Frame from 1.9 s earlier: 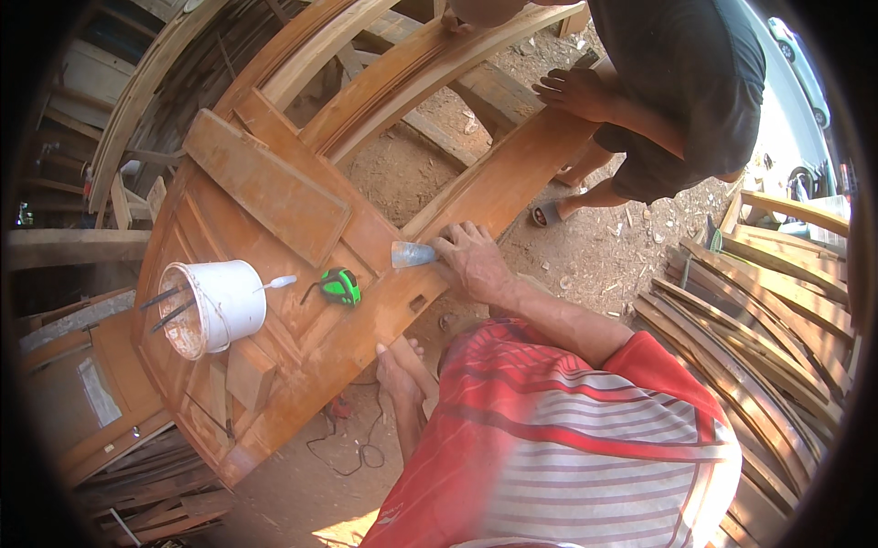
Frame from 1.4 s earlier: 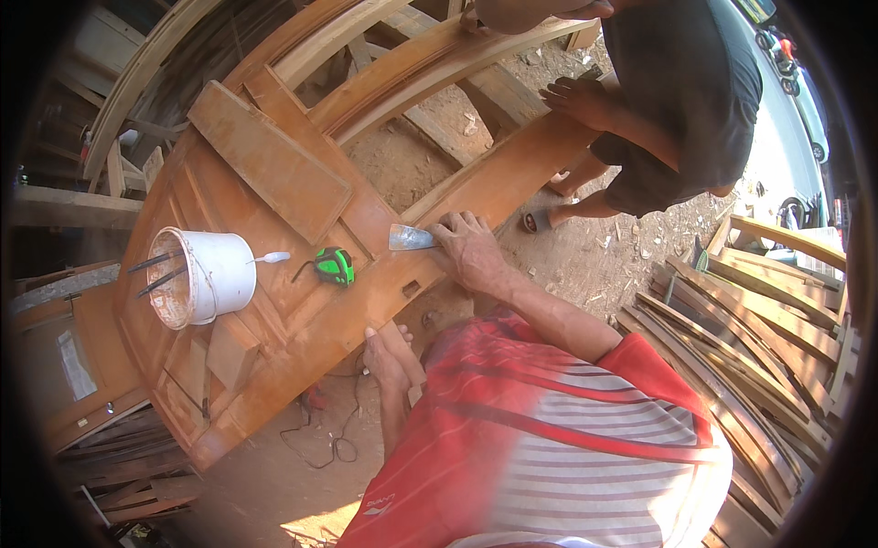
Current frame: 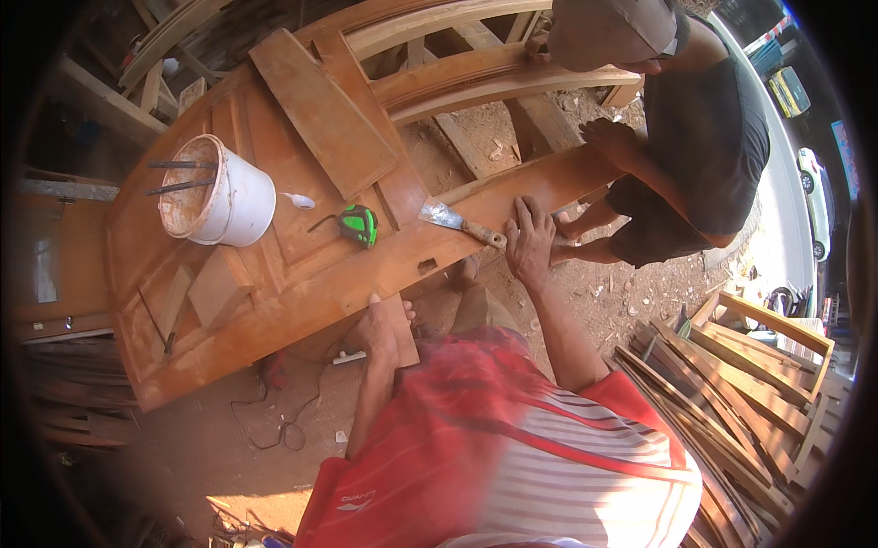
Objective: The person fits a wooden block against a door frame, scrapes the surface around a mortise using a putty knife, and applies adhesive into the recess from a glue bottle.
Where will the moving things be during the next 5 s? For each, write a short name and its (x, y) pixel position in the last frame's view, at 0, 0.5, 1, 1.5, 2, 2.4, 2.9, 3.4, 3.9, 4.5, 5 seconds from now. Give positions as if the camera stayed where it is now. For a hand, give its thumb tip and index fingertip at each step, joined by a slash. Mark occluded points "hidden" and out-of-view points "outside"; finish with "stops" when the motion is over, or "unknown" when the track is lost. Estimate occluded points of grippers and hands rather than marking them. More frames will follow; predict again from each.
small flat wooden block: (401, 332) (397, 334) (395, 334) (394, 334) (394, 333) (393, 332) (401, 329) (410, 328) (418, 328) stops
left hand: (371, 295)/(396, 297) (368, 296)/(393, 300) (367, 296)/(389, 298) (366, 296)/(388, 297) (366, 296)/(387, 297) (366, 295)/(387, 295) (371, 296)/(395, 298) (380, 291)/(403, 296) stops
right hand: (511, 224)/(521, 200) (511, 227)/(520, 203) (509, 227)/(519, 202) (508, 228)/(519, 203) (508, 228)/(520, 203) (509, 227)/(520, 202) (518, 222)/(524, 201) (421, 301)/(408, 276) (411, 302)/(392, 277) (403, 302)/(384, 271) (408, 310)/(385, 280)

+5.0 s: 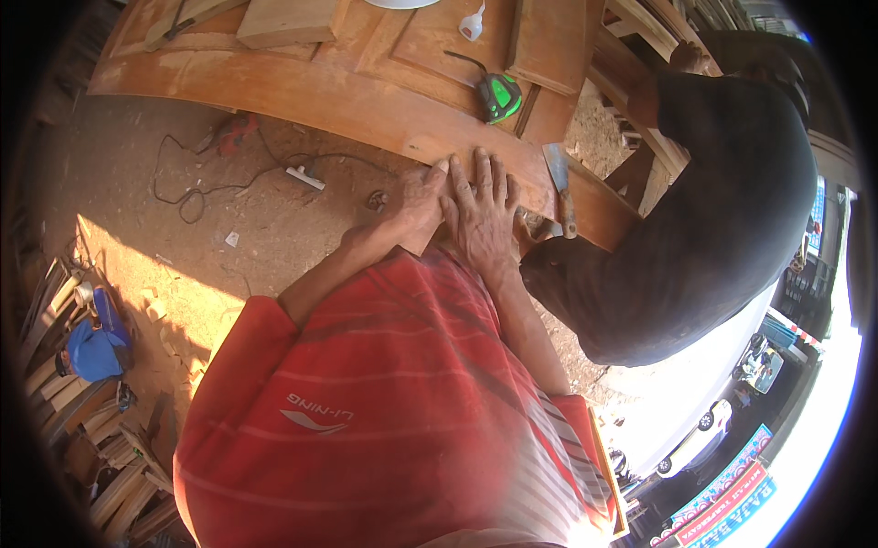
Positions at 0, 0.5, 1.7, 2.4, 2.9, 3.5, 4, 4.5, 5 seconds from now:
putty knife with wooden handle: (562, 190) (562, 190) (562, 190) (562, 190) (562, 190) (531, 195) (507, 184) (478, 209) (470, 206)
right hand: (446, 200)/(459, 159) (449, 192)/(463, 151) (442, 203)/(468, 160) (443, 192)/(456, 150) (482, 191)/(515, 155) (536, 220)/(538, 193) (520, 212)/(509, 184) (480, 232)/(482, 208) (470, 229)/(476, 204)

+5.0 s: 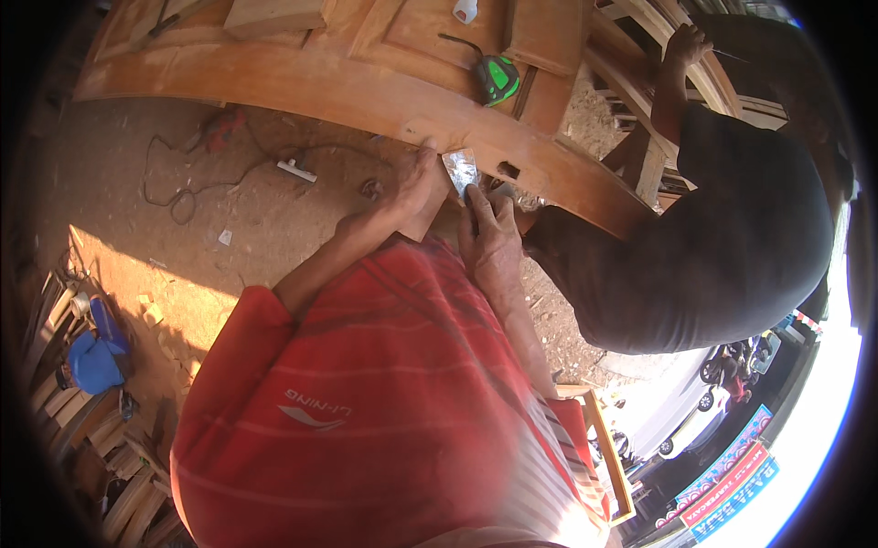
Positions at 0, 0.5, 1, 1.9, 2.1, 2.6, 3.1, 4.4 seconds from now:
putty knife with wooden handle: (469, 189) (468, 180) (470, 174) (459, 167) (461, 177) (453, 169) (473, 170) (464, 165)
small flat wooden block: (428, 204) (425, 206) (425, 199) (409, 197) (402, 195) (396, 195) (399, 193) (402, 199)
left hand: (429, 141)/(432, 164) (444, 147)/(435, 164) (423, 141)/(422, 153) (413, 137)/(429, 148) (406, 134)/(416, 140) (411, 134)/(416, 143) (411, 134)/(417, 143) (409, 137)/(420, 151)
right hand: (469, 213)/(474, 186) (464, 202)/(473, 176) (459, 191)/(471, 165) (443, 204)/(462, 167) (438, 209)/(457, 172) (432, 203)/(447, 168) (445, 200)/(466, 167) (443, 195)/(462, 169)

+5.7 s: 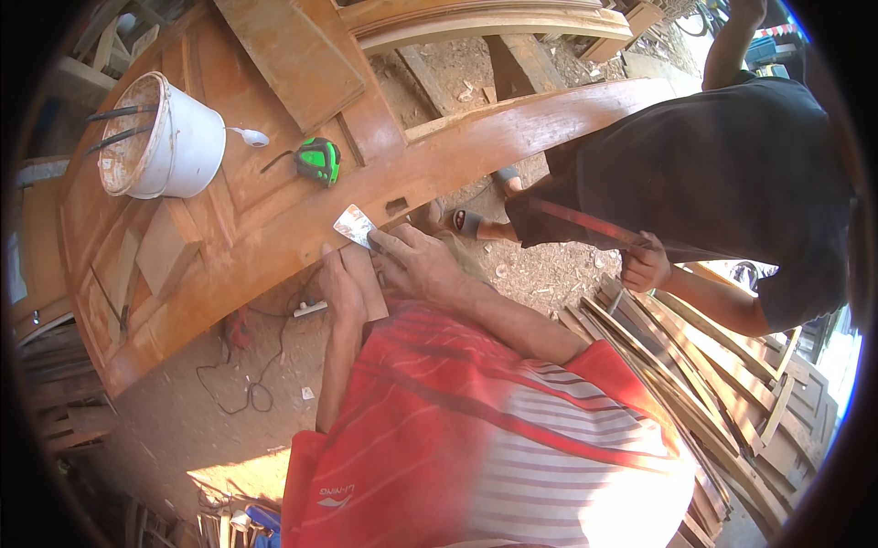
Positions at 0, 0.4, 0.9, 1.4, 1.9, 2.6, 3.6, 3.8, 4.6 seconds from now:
putty knife with wooden handle: (369, 237) (369, 239) (381, 236) (378, 242) (389, 235) (377, 239) (373, 235) (370, 242) (371, 229)
small flat wooden block: (366, 282) (364, 286) (373, 277) (385, 270) stops
left hand: (325, 245)/(355, 241) (326, 246)/(357, 243) (329, 240)/(365, 240) (337, 242)/(356, 244) (337, 238)/(374, 240) (340, 238)/(358, 242) (336, 240)/(359, 245) (338, 239)/(359, 239) (339, 240)/(353, 239)

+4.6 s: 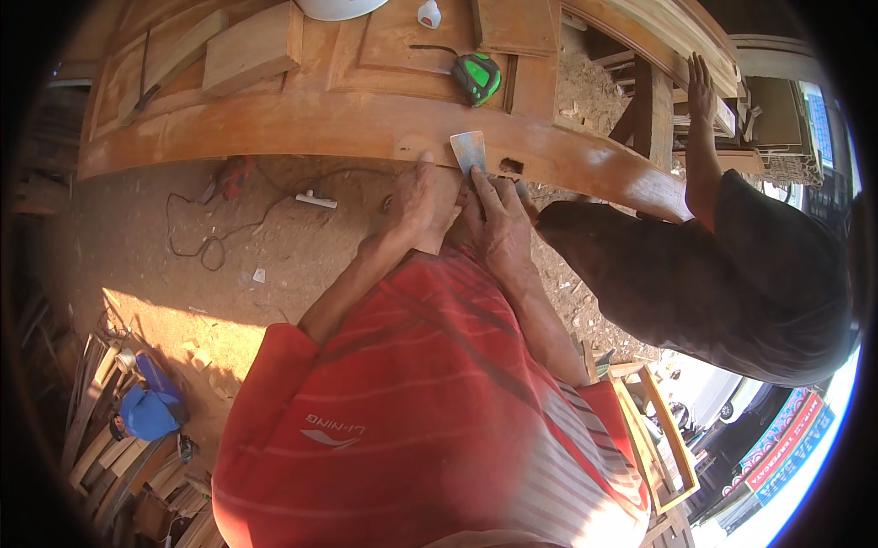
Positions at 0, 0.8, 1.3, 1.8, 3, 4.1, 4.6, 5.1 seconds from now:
putty knife with wooden handle: (473, 169) (471, 177) (482, 186) (467, 179) (469, 173) (562, 160) stops
small white glue bottle: (429, 14) (429, 14) (429, 14) (429, 14) (429, 14) (429, 14) (419, 18) (500, 160)
small flat wooden block: (440, 211) (441, 212) (446, 213) (443, 214) (444, 216) (442, 218) (430, 217) (416, 217)
left hand: (427, 156)/(431, 165) (430, 153)/(437, 166) (431, 152)/(438, 172) (428, 156)/(438, 174) (428, 156)/(439, 168) (428, 174)/(436, 188) (414, 159)/(443, 176) (397, 156)/(420, 166)
right hand: (471, 201)/(474, 170) (468, 198)/(476, 166) (475, 212)/(486, 181) (467, 207)/(468, 174) (473, 203)/(468, 171) (473, 63)/(496, 33) (418, 28)/(425, 24) (478, 168)/(501, 147)

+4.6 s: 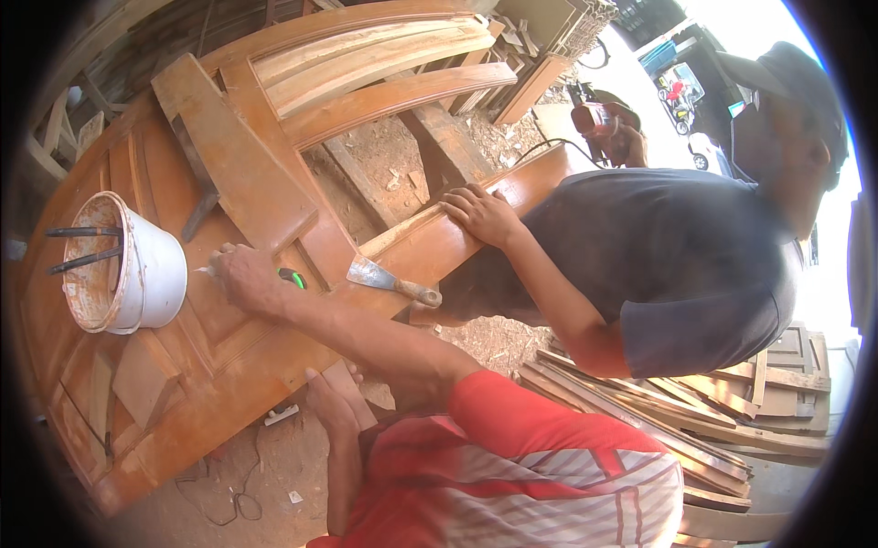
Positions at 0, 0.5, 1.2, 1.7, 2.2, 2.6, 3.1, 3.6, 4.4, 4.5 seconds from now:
small white glue bottle: (214, 270) (344, 347) (388, 363) (388, 366) (380, 368) (372, 371) (370, 371) (369, 369) (353, 348) (351, 347)
left hand: (304, 370)/(334, 360) (293, 376)/(315, 363) (313, 367)/(344, 362) (312, 365)/(346, 362) (316, 366)/(345, 358) (311, 368)/(337, 358) (314, 362)/(343, 355) (310, 364)/(339, 354) (313, 366)/(331, 355) (323, 361)/(331, 355)
right hand: (220, 276)/(222, 268) (338, 362)/(338, 332) (389, 374)/(388, 354) (389, 373)/(388, 360) (380, 375)/(381, 363) (373, 375)/(378, 366) (370, 376)/(375, 366) (371, 375)/(374, 364) (365, 355)/(349, 346) (363, 353)/(346, 339)

